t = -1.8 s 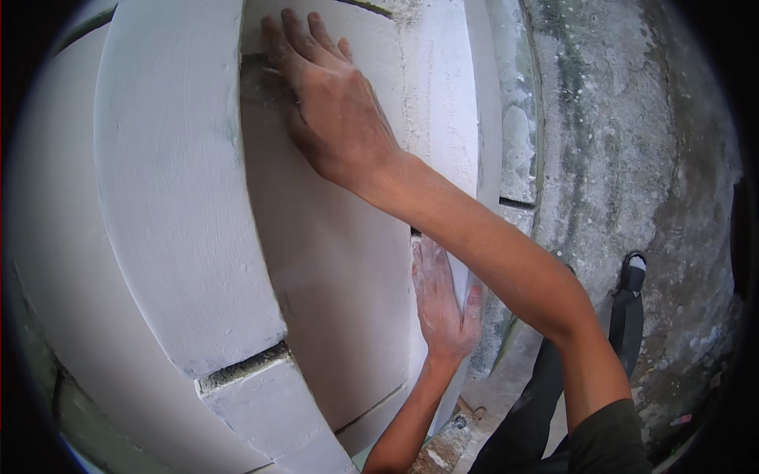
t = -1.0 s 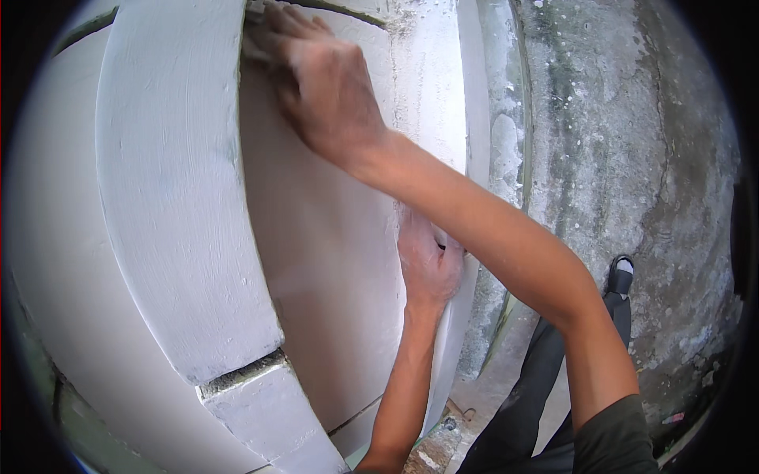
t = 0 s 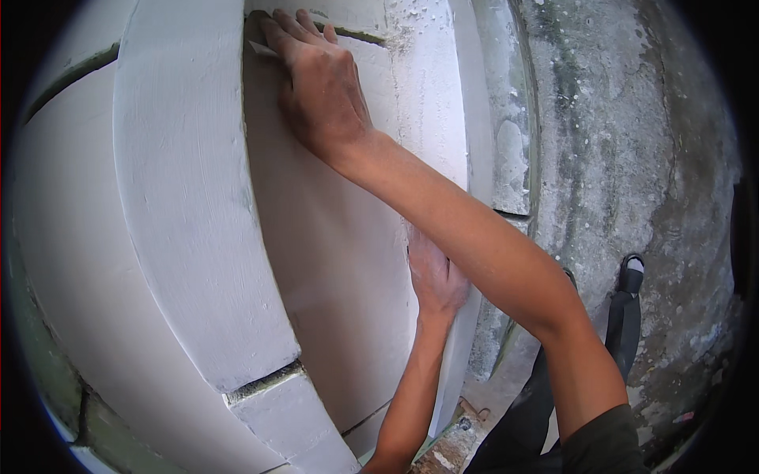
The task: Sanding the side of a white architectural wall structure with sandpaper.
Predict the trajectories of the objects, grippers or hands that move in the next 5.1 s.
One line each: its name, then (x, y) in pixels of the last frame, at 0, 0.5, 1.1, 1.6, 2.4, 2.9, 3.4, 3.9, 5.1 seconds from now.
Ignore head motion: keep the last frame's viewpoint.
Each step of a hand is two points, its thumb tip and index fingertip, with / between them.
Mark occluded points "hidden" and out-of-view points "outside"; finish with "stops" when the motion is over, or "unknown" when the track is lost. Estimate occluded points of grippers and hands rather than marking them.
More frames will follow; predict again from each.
folded sheet of sandpaper: (270, 36) (279, 113) (294, 94) (286, 48) (291, 193) (288, 165) (298, 183) (290, 208) (349, 82)
left hand: (460, 238)/(439, 209) (457, 242)/(435, 213) (448, 242)/(433, 220) (458, 234)/(441, 208) (438, 225)/(413, 186) unknown
right hand: (289, 95)/(258, 50) (298, 133)/(267, 89) (316, 112)/(292, 74) (309, 94)/(279, 49) (297, 217)/(260, 185) (299, 207)/(257, 154) (300, 218)/(260, 183) (307, 224)/(273, 172) (359, 108)/(354, 66)

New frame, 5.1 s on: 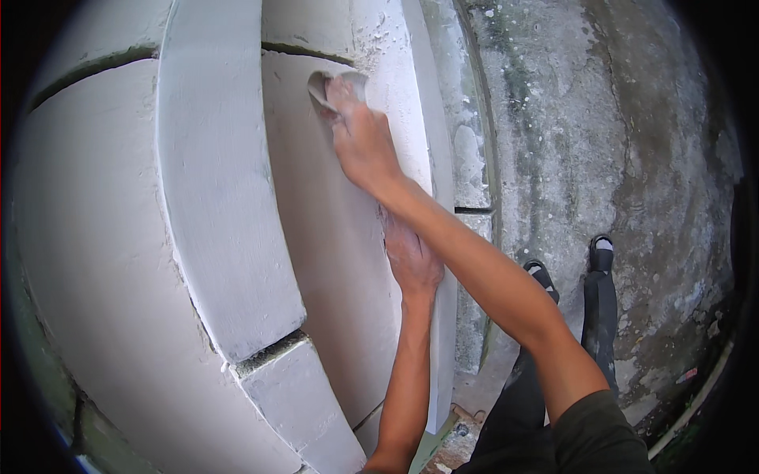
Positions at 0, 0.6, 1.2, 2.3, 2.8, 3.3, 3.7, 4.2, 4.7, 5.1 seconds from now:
folded sheet of sandpaper: (332, 92) (336, 111) (338, 127) (339, 101) (467, 201) (685, 271) (52, 307) (69, 238) (55, 157) (52, 113)
left hand: (429, 219)/(412, 199) (418, 212)/(400, 190) (422, 212)/(405, 190) (437, 208)/(407, 184) (427, 213)/(406, 188) (362, 432)/(344, 416) (317, 345)/(240, 285) (336, 355)/(282, 308) (334, 351)/(262, 292) (336, 349)/(245, 285)
right hand: (341, 114)/(336, 78) (345, 128)/(333, 92) (349, 145)/(336, 114) (351, 134)/(341, 103) (484, 193)/(474, 187) (695, 253)/(679, 236) (53, 337)/(43, 273) (80, 282)/(47, 238) (76, 196)/(40, 169) unknown

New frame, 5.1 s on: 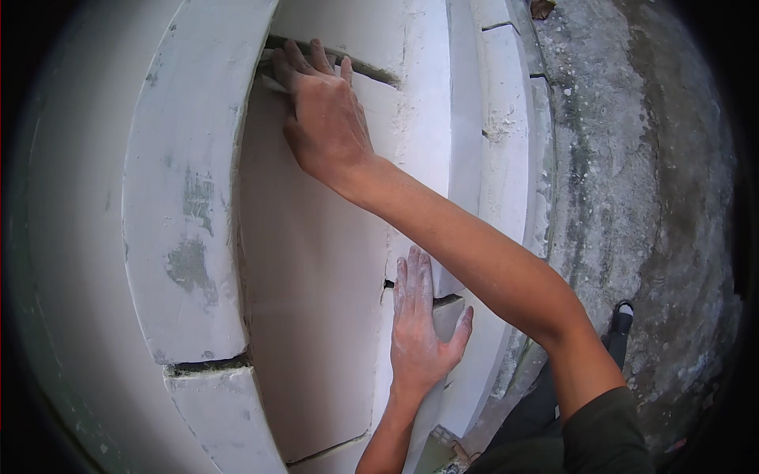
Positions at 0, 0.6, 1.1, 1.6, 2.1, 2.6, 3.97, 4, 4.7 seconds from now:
folded sheet of sandpaper: (282, 73) (280, 76) (291, 140) (325, 76) (354, 133) (361, 105) (702, 299) (698, 292) (676, 174)
left hand: (464, 312)/(422, 262) (461, 312)/(419, 262) (459, 314)/(422, 266) (461, 308)/(421, 257) (457, 305)/(418, 255) (459, 304)/(421, 253) (652, 302)/(649, 283) (657, 291)/(655, 274) (677, 153)/(659, 157)
right hand: (303, 115)/(279, 62) (303, 113)/(277, 66) (312, 153)/(281, 106) (341, 122)/(319, 76) (367, 148)/(355, 105) (369, 136)/(365, 110) (704, 290)/(699, 285) (702, 285)/(695, 279) (677, 173)/(663, 166)

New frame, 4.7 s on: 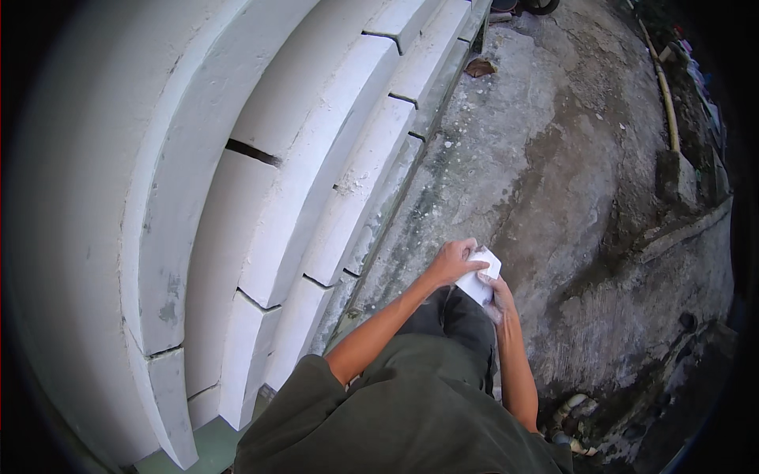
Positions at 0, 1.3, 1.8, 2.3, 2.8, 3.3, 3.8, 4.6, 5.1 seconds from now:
folded sheet of sandpaper: (478, 274) (361, 115) (347, 105) (344, 112) (373, 88) (379, 105) (366, 86) (360, 81) (332, 123)
left hand: (483, 265)/(468, 259) (360, 227)/(344, 210) (359, 231)/(344, 215) (363, 231)/(347, 212) (363, 223)/(347, 197) (360, 222)/(344, 193) (363, 220)/(347, 193) (363, 221)/(348, 193) (359, 223)/(342, 195)
right hand: (477, 276)/(473, 262) (347, 127)/(363, 110) (344, 132)/(356, 96) (346, 132)/(353, 98) (366, 108)/(371, 80) (376, 104)/(382, 91) (361, 104)/(363, 91) (357, 105)/(356, 92) (337, 127)/(336, 115)

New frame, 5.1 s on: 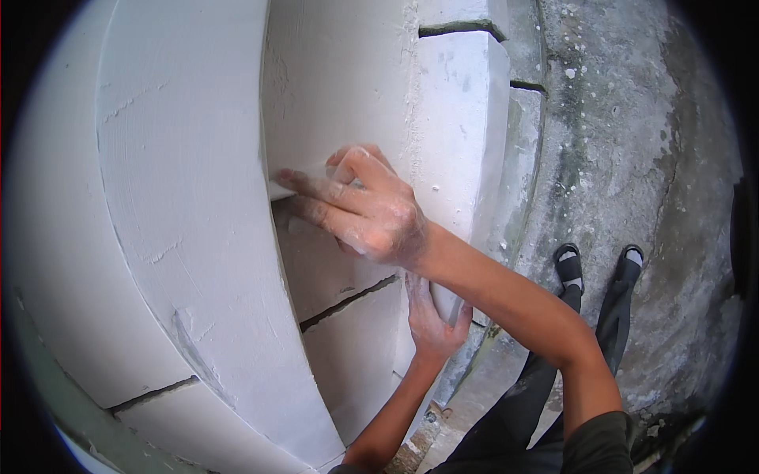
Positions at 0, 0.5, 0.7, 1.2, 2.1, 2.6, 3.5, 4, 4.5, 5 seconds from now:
folded sheet of sandpaper: (296, 190) (295, 23) (310, 194) (312, 191) (392, 180) (358, 143) (326, 224) (377, 163) (329, 178) (340, 256)
left hand: (466, 300)/(425, 261) (474, 295)/(431, 257) (469, 297)/(427, 262) (466, 295)/(440, 270) (470, 289)/(425, 251) (467, 286)/(440, 266) (471, 289)/(425, 250) (479, 294)/(441, 256) (477, 293)/(452, 266) (482, 291)/(436, 255)
right hand: (322, 180)/(287, 171) (325, 95)/(301, 71) (325, 188)/(310, 170) (323, 239)/(311, 230) (403, 203)/(402, 176) (387, 192)/(369, 137) (355, 241)/(325, 182) (392, 185)/(375, 148) (375, 204)/(328, 158) (366, 289)/(337, 246)

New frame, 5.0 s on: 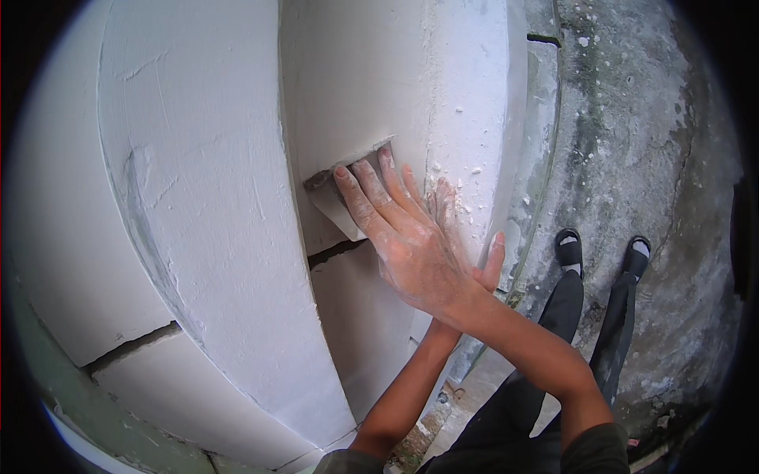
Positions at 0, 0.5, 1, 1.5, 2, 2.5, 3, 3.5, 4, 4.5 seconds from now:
folded sheet of sandpaper: (346, 190) (320, 152) (321, 187) (311, 82) (482, 101) (461, 219) (465, 267) (393, 149) (399, 92) (401, 83)
left hand: (503, 239)/(451, 201) (500, 234)/(445, 190) (494, 234)/(440, 190) (507, 238)/(453, 200) (491, 234)/(448, 193) (444, 230)/(430, 196) (472, 272)/(443, 206) (488, 281)/(457, 245) (500, 283)/(455, 241) (486, 285)/(451, 244)
right hand: (375, 232)/(343, 173) (353, 203)/(314, 134) (331, 228)/(312, 171) (355, 113)/(343, 49) (482, 124)/(476, 71) (477, 216)/(470, 193) (474, 255)/(452, 251) (409, 197)/(403, 131) (398, 121)/(407, 70) (402, 107)/(403, 62)

